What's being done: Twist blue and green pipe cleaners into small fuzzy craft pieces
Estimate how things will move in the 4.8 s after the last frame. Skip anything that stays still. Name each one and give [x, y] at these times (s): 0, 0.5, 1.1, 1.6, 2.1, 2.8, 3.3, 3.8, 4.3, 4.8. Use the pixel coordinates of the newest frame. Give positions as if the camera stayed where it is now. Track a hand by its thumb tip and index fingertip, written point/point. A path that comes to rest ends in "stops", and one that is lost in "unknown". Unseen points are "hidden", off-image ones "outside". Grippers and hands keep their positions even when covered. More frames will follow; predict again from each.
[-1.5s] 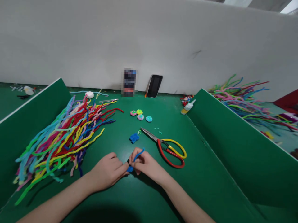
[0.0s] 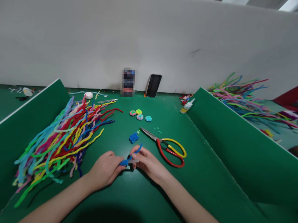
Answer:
blue pipe cleaner coiled on a thin stick: [127, 162] [125, 157] [124, 152] [124, 152] [125, 153] [125, 154] [125, 155] [126, 157] [126, 159] [127, 160]
left hand: [124, 166]/[123, 166] [121, 160]/[122, 160] [120, 154]/[118, 156] [120, 153]/[118, 155] [122, 155]/[119, 156] [123, 157]/[121, 157] [123, 158]/[120, 160] [124, 159]/[120, 162] [125, 162]/[122, 163] [126, 164]/[124, 163]

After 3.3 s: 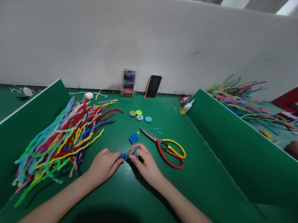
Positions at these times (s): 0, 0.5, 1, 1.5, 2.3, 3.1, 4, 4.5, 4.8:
blue pipe cleaner coiled on a thin stick: [125, 155] [126, 157] [126, 159] [127, 161] [128, 161] [129, 163] [130, 167] [130, 169] [130, 170]
left hand: [123, 159]/[120, 160] [124, 160]/[120, 162] [125, 162]/[122, 163] [126, 164]/[124, 163] [125, 163]/[124, 161] [126, 164]/[124, 161] [123, 164]/[126, 162] [122, 167]/[127, 165] [122, 168]/[127, 166]
right hand: [131, 155]/[129, 159] [131, 154]/[129, 159] [130, 155]/[129, 159] [130, 155]/[129, 159] [130, 156]/[131, 160] [130, 158]/[132, 158] [128, 162]/[132, 161] [130, 166]/[133, 163] [130, 168]/[130, 163]

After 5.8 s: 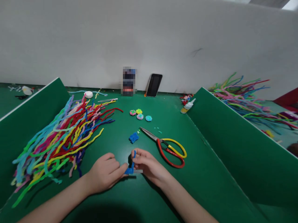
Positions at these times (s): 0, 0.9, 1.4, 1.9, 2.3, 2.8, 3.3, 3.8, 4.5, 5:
blue pipe cleaner coiled on a thin stick: [130, 170] [121, 157] [118, 148] [118, 147] [119, 147] [120, 148] [121, 149] stops
left hand: [125, 171]/[127, 166] [120, 160]/[120, 159] [116, 151]/[116, 153] [117, 150]/[116, 152] [118, 150]/[116, 152] [119, 152]/[117, 154] [120, 153]/[117, 155] [121, 154]/[118, 156] stops
right hand: [133, 161]/[133, 158] [131, 153]/[133, 156] [128, 154]/[126, 161] [127, 156]/[125, 162] [126, 156]/[125, 164] [126, 157]/[125, 164] [126, 157]/[125, 164] [126, 158]/[126, 165] [126, 158]/[125, 165] [131, 153]/[130, 159]

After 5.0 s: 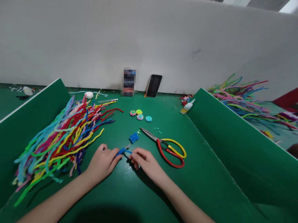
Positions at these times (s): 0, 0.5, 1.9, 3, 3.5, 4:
blue pipe cleaner coiled on a thin stick: [122, 151] [123, 151] [126, 156] [128, 160] [129, 161] [130, 163]
left hand: [122, 154]/[118, 156] [122, 155]/[117, 157] [124, 159]/[121, 160] [124, 163]/[124, 161] [126, 164]/[125, 164] [125, 166]/[125, 164]
right hand: [131, 153]/[130, 159] [132, 151]/[134, 156] [135, 149]/[137, 154] [136, 149]/[138, 154] [135, 151]/[137, 155] [134, 152]/[136, 157]

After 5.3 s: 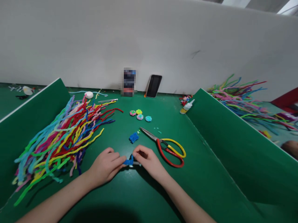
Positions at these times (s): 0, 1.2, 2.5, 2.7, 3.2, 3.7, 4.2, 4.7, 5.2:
blue pipe cleaner coiled on a thin stick: [129, 162] [127, 159] [124, 153] stops
left hand: [124, 163]/[126, 161] [124, 161]/[124, 161] [123, 156]/[119, 157] [123, 156]/[119, 157] [123, 156]/[119, 157] [123, 155]/[118, 157] [123, 156]/[118, 157] [123, 156]/[118, 159] [123, 156]/[117, 159]
right hand: [132, 153]/[135, 157] [131, 156]/[133, 160] [130, 157]/[133, 161] [130, 157]/[132, 161] [130, 156]/[131, 161] [130, 156]/[130, 162] [130, 157]/[130, 163] [132, 157]/[128, 161] [132, 156]/[128, 159]

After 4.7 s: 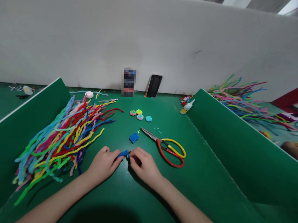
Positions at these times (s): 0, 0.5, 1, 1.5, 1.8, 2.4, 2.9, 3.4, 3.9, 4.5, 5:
blue pipe cleaner coiled on a thin stick: [124, 154] [124, 154] [125, 155] [125, 155] [126, 156] [126, 156] [125, 156] [125, 155] [126, 157] [127, 159] [126, 154]
left hand: [123, 156]/[118, 158] [123, 156]/[118, 159] [124, 158]/[119, 161] [124, 158]/[119, 161] [125, 159]/[120, 161] [126, 160]/[120, 161] [124, 157]/[120, 160] [123, 157]/[121, 158] [122, 158]/[125, 155] [122, 160]/[127, 157] [123, 155]/[123, 154]
right hand: [132, 157]/[129, 161] [132, 156]/[129, 159] [133, 155]/[129, 156] [134, 154]/[130, 156] [134, 154]/[131, 157] [134, 153]/[131, 157] [133, 154]/[130, 158] [133, 155]/[129, 158] [131, 158]/[131, 158] [130, 156]/[130, 159] [131, 154]/[133, 154]

